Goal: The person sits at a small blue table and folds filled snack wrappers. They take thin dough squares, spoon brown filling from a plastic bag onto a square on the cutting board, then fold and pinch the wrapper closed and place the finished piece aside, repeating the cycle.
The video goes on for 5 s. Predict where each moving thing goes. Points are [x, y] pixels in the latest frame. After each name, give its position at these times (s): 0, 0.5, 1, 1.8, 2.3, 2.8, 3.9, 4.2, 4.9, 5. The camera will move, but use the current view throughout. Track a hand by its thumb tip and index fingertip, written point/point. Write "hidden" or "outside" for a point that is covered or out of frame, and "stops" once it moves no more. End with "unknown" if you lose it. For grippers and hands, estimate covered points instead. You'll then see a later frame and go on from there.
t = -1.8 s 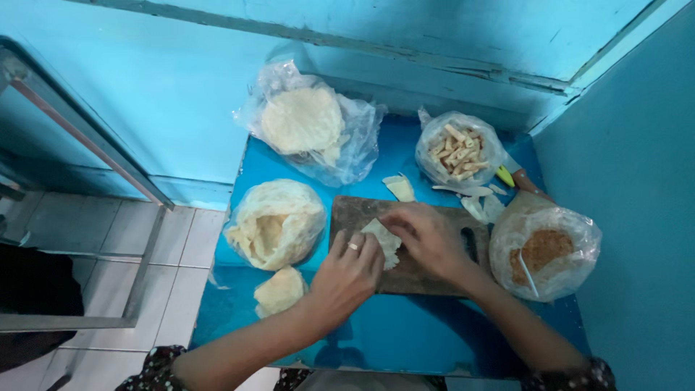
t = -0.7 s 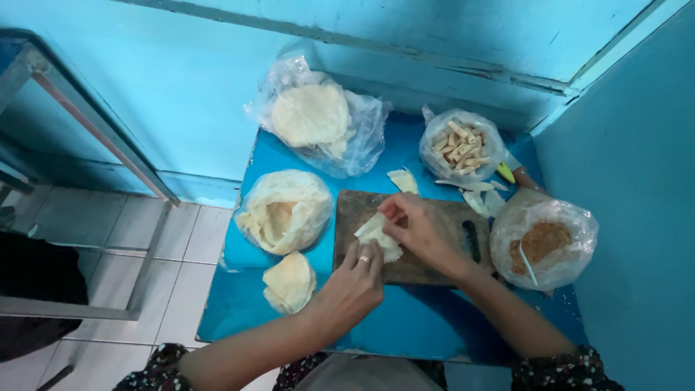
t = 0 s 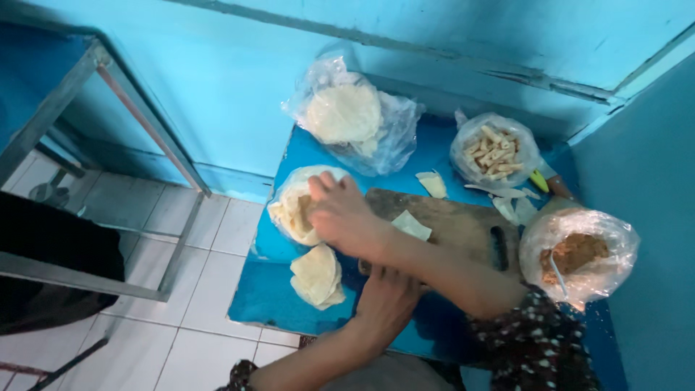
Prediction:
left hand: [423, 291]/[411, 266] [416, 289]/[427, 266] [439, 280]/[432, 260] [423, 257]/[415, 230] [419, 264]/[411, 234] [423, 261]/[414, 232] [415, 270]/[408, 244] [412, 269]/[404, 238] [421, 264]/[413, 234] [421, 265]/[415, 236]
right hand: [323, 226]/[316, 221] [322, 223]/[325, 221] [357, 200]/[335, 198] [441, 241]/[428, 217] [450, 234]/[435, 209] [445, 223]/[420, 196] [332, 223]/[335, 220] [373, 188]/[342, 191] [436, 231]/[421, 205] [441, 234]/[428, 212]

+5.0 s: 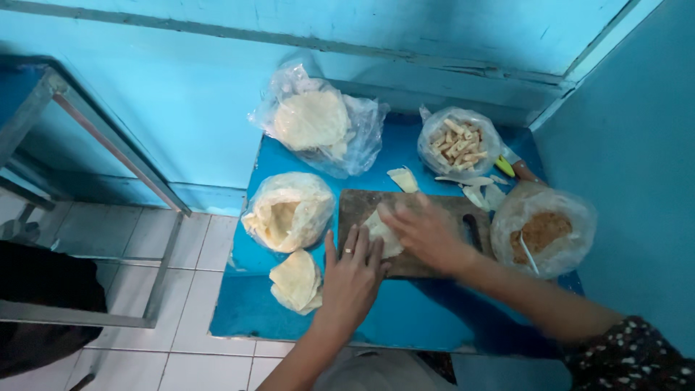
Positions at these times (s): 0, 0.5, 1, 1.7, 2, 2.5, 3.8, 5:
white plastic spoon: [528, 253] [528, 253] [528, 253] [528, 253] [528, 253] [528, 253] [558, 244] [403, 238]
left hand: [387, 265]/[378, 238] [383, 272]/[374, 255] [380, 269]/[369, 240] [403, 265]/[393, 237] [410, 267]/[400, 238] [382, 250]/[392, 222] [383, 257]/[383, 237] [358, 265]/[360, 240]
right hand: [404, 232]/[390, 212] [257, 260]/[284, 234] [410, 217]/[373, 209] [431, 265]/[420, 248] [425, 241]/[426, 233] [572, 262]/[552, 246] [594, 253]/[594, 249] [426, 253]/[416, 241]

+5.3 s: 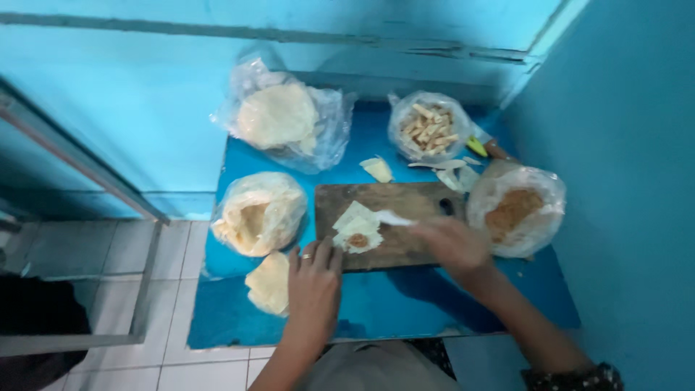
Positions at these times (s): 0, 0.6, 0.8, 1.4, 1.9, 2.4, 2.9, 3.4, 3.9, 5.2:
white plastic spoon: [397, 220] [524, 228] stops
left hand: [335, 272]/[336, 247] [333, 251]/[329, 225] [336, 255]/[337, 237] [337, 251]/[335, 234] [353, 254]/[358, 232] [362, 254]/[362, 244] [358, 255]/[359, 240] [353, 249]/[353, 241] [353, 237]/[355, 227] [354, 224]/[352, 223]
right hand: [432, 234]/[423, 226] [538, 233]/[536, 211] [419, 243]/[416, 232] [384, 242]/[382, 233] [384, 239]/[375, 235] [379, 244]/[375, 235] [382, 242]/[375, 233] [377, 262]/[378, 234] [372, 231]/[372, 218] [365, 223]/[369, 216]

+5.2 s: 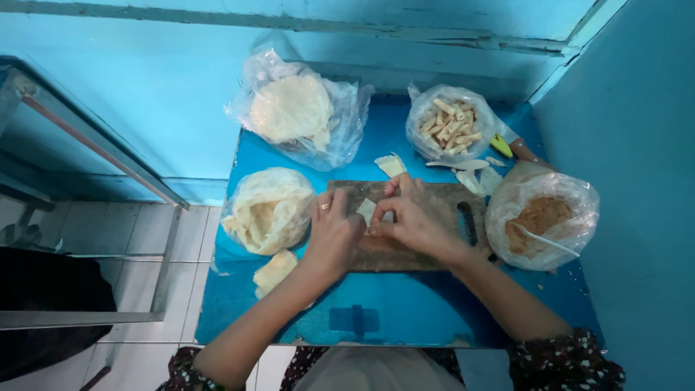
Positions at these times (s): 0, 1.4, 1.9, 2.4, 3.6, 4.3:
white plastic spoon: [546, 241] [546, 241] [546, 241] [546, 241] [546, 241] [527, 236]
thin dough wrapper: [367, 229] [367, 223] [362, 210] [361, 201] hidden hidden
thin dough wrapper: [366, 210] [366, 210] [366, 210] [366, 210] [381, 211] [396, 215]
left hand: [359, 233]/[358, 232] [363, 217]/[361, 208] [354, 234]/[352, 227] [353, 238]/[349, 230] [369, 230]/[372, 223] [384, 248]/[393, 229]
right hand: [371, 233]/[375, 226] [372, 223]/[377, 212] [365, 203]/[375, 195] [371, 210]/[370, 202] [547, 207]/[544, 193] [555, 234]/[560, 226]

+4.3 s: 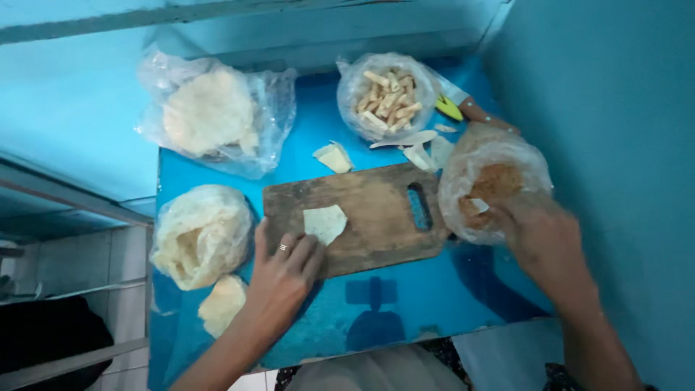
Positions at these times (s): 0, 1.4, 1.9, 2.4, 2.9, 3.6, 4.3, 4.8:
white plastic spoon: [483, 206] [373, 216] [351, 237] [383, 230] [349, 238] [323, 250] [332, 261] [305, 282]
thin dough wrapper: [325, 223] [281, 257] [285, 271] [311, 276] [310, 261] [303, 260] stops
left hand: [310, 266]/[318, 243] [300, 289]/[307, 253] [275, 299]/[277, 270] [285, 264]/[300, 237] [276, 276]/[276, 256] [258, 284]/[261, 269] [261, 281]/[260, 279] [258, 281]/[259, 277]
right hand: [496, 213]/[501, 203] [375, 225]/[370, 216] [358, 243]/[354, 234] [392, 238]/[386, 230] [360, 243]/[356, 235] [327, 266]/[314, 258] [338, 273]/[326, 270] [326, 292]/[310, 291]

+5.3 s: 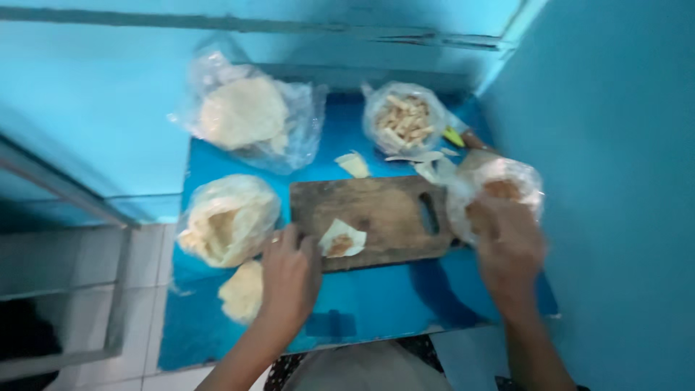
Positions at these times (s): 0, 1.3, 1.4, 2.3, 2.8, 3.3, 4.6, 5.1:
thin dough wrapper: [342, 240] [348, 237] [349, 240] [345, 233] [343, 226] [342, 222] [339, 221] [336, 221]
left hand: [316, 252]/[312, 248] [342, 249]/[339, 227] [332, 259]/[340, 223] [329, 252]/[337, 240] [334, 230]/[332, 230] [332, 242]/[333, 228] [329, 224]/[331, 219] [330, 226]/[334, 213]
right hand: [482, 218]/[480, 203] [364, 245]/[360, 231] [366, 242]/[360, 230] [360, 259]/[357, 238] [349, 228]/[352, 222] [356, 236]/[356, 226] [348, 229]/[354, 218] [343, 218]/[349, 209]

